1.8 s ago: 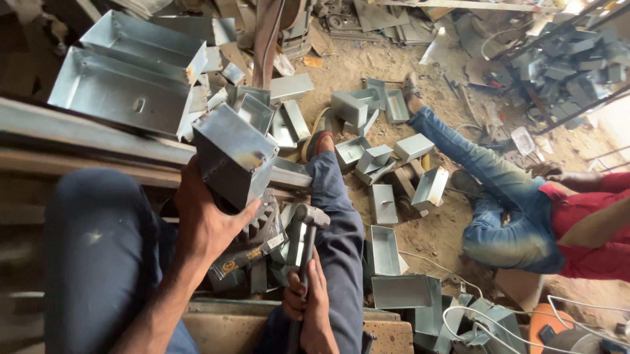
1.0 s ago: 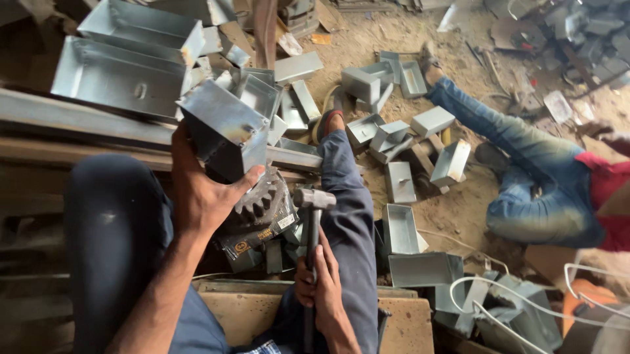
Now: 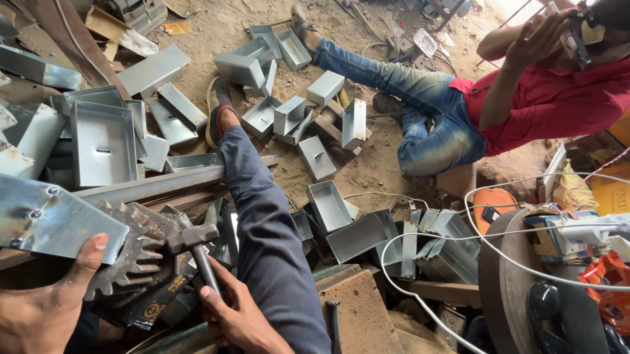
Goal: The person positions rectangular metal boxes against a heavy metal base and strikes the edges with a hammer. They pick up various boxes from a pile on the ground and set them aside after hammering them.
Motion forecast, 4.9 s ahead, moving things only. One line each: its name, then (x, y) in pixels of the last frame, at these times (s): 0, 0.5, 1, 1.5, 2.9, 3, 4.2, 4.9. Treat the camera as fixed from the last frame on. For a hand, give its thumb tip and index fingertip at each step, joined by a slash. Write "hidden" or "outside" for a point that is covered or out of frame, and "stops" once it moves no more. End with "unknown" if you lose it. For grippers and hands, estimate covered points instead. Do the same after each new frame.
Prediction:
rectangular sheet-metal box: (54, 218) (51, 214) (43, 213) (22, 201) (80, 230) (78, 228) (46, 212) (30, 219)
hammer with dark metal handle: (209, 275) (210, 274) (214, 276) (218, 274) (220, 265) (217, 263) (223, 270) (222, 258)
left hand: (106, 246)/(71, 243) (110, 244)/(65, 245) (114, 245)/(44, 244) (110, 233)/outside outside outside (55, 183)/outside (42, 198)/outside
right hand: (200, 290)/(202, 257) (201, 290)/(205, 254) (205, 292)/(207, 258) (207, 288)/(213, 255) (214, 278)/(219, 249) (213, 278)/(219, 249) (233, 267)/(225, 247) (231, 262)/(223, 243)

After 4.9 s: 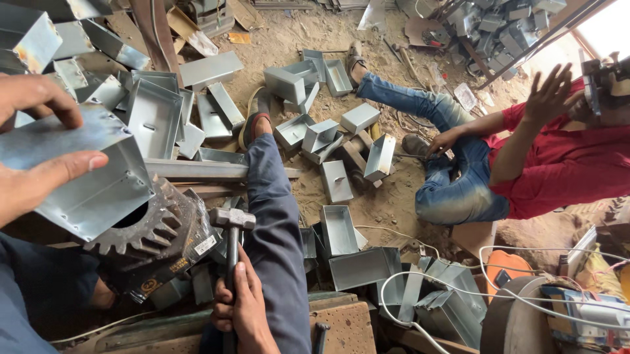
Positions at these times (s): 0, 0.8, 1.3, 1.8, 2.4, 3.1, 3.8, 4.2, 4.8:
rectangular sheet-metal box: (84, 177) (96, 176) (97, 172) (88, 169) (134, 175) (145, 144) (144, 138) (145, 141) (137, 141)
hammer with dark metal handle: (232, 258) (234, 258) (234, 260) (225, 260) (217, 259) (174, 250) (171, 244) (182, 237) (186, 226)
left hand: (99, 161)/(67, 137) (111, 164)/(88, 131) (107, 165)/(89, 132) (97, 160)/(88, 124) (152, 161)/(116, 130) (157, 161)/(111, 137) (150, 154)/(106, 127) (153, 156)/(104, 130) (149, 160)/(102, 130)
right hand: (241, 264)/(236, 243) (242, 264)/(240, 243) (240, 263)/(238, 244) (230, 267)/(229, 246) (215, 281)/(216, 235) (172, 270)/(157, 222) (172, 268)/(164, 222) (184, 256)/(173, 210) (190, 245)/(181, 201)

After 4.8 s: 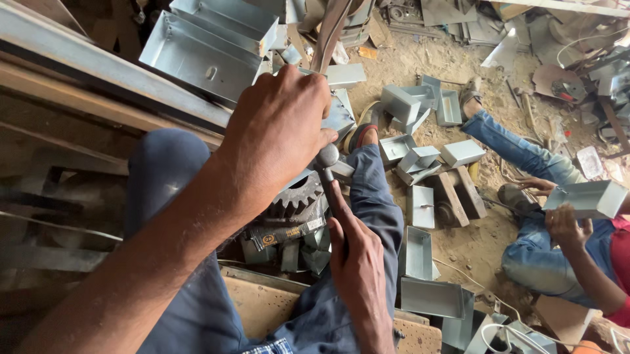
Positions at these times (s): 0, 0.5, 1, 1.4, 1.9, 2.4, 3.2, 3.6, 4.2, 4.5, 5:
rectangular sheet-metal box: (333, 120) (331, 120) (332, 120) (332, 115) (330, 120) (270, 105) (265, 145) (266, 166) (282, 159) (275, 162) (274, 165)
hammer with dark metal handle: (335, 202) (340, 199) (340, 200) (342, 197) (315, 222) (353, 256) (358, 251) (362, 251) (379, 219) (411, 153) (373, 188)
left hand: (334, 138)/(311, 104) (334, 135)/(313, 112) (334, 137)/(312, 115) (334, 137)/(312, 116) (333, 130)/(314, 108) (254, 74)/(208, 10) (213, 163)/(176, 119) (221, 206)/(206, 141) (293, 145)/(285, 122) (286, 156)/(284, 124) (283, 155)/(278, 141)
right hand: (333, 219)/(337, 179) (338, 216)/(342, 177) (338, 221)/(342, 187) (339, 214)/(341, 177) (314, 245)/(320, 205) (350, 278)/(362, 242) (354, 269)/(365, 240) (356, 269)/(367, 243) (374, 240)/(385, 204) (394, 186)/(418, 142) (368, 209)/(381, 173)

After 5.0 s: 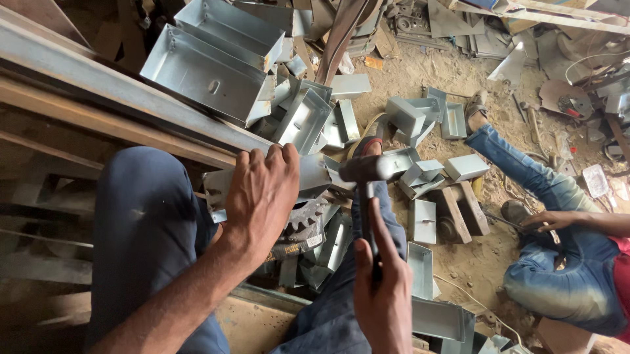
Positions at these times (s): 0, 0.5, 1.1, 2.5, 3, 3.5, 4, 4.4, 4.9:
rectangular sheet-metal box: (271, 185) (270, 184) (284, 184) (276, 186) (278, 181) (293, 164) (294, 168) (295, 164) (275, 158)
hammer with dark metal handle: (369, 214) (360, 206) (372, 245) (345, 231) (297, 251) (350, 251) (375, 246) (339, 253) (335, 253)
left hand: (280, 175)/(275, 160) (281, 171)/(276, 169) (316, 159)/(292, 126) (287, 164)/(280, 160) (286, 160)/(280, 159) (299, 137)/(290, 120) (299, 149)/(286, 138) (318, 168)/(277, 142) (236, 172)/(252, 140)
right hand: (363, 237)/(378, 200) (356, 235)/(368, 194) (370, 264)/(390, 225) (352, 256)/(380, 207) (324, 274)/(339, 227) (359, 269)/(379, 225) (376, 271)/(406, 226) (339, 261)/(350, 233) (335, 258)/(344, 235)

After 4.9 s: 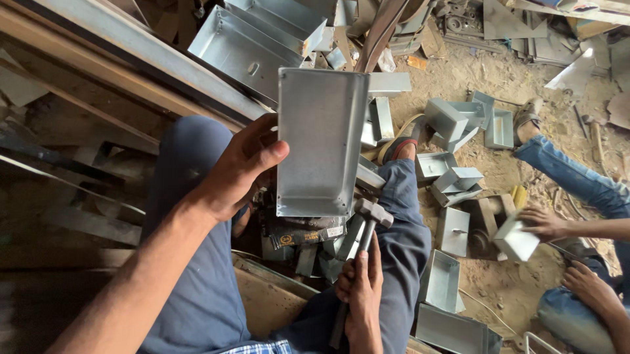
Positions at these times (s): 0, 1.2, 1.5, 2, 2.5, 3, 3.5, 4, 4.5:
rectangular sheet-metal box: (318, 143) (324, 144) (320, 148) (328, 147) (319, 150) (328, 157) (333, 153) (335, 124) (369, 108)
hammer with dark metal handle: (363, 246) (354, 248) (359, 246) (340, 237) (348, 238) stops
flat steel chisel: hidden hidden hidden hidden hidden outside (464, 304) (397, 205) (374, 202)
left hand: (281, 150)/(296, 124) (315, 190)/(296, 138) (315, 191)/(297, 138) (319, 190)/(300, 142) (315, 192)/(291, 134) (320, 188)/(301, 136) (332, 185)/(328, 134) (337, 129)/(331, 75) (403, 101)/(408, 68)
right hand: (360, 252)/(371, 232) (352, 251)/(364, 232) (358, 257)/(372, 233) (342, 249)/(345, 217) (414, 257)/(417, 241) (394, 351)/(421, 348) (462, 303)/(475, 301) (399, 218)/(416, 207) (367, 210)/(381, 201)

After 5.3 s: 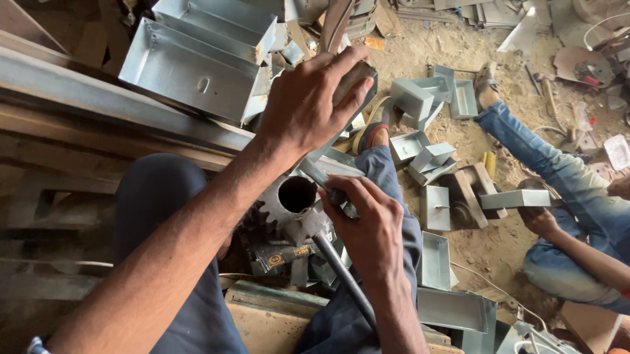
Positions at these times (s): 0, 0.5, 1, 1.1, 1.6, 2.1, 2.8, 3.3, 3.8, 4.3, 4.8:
rectangular sheet-metal box: (337, 108) (332, 110) (331, 111) (328, 108) stops
flat steel chisel: (327, 184) (328, 181) (325, 180) (324, 180) (319, 179) (323, 177) (319, 180) (316, 178) (320, 182) (314, 172) (320, 174)
left hand: (371, 81)/(364, 52) (367, 77)/(360, 46) (361, 74)/(356, 44) (358, 72)/(353, 42) (354, 66)/(347, 38) (352, 66)/(346, 40) (343, 61)/(336, 36) (344, 62)/(337, 35) (346, 65)/(339, 37) stops
right hand: (321, 193)/(330, 181) (320, 189)/(329, 177) (316, 184)/(325, 171) (316, 183)/(325, 172) (309, 184)/(321, 177) (310, 175)/(323, 168) (309, 184)/(321, 180) (306, 184)/(319, 180) (314, 193)/(325, 188) (314, 189)/(323, 183) (321, 195)/(328, 186)

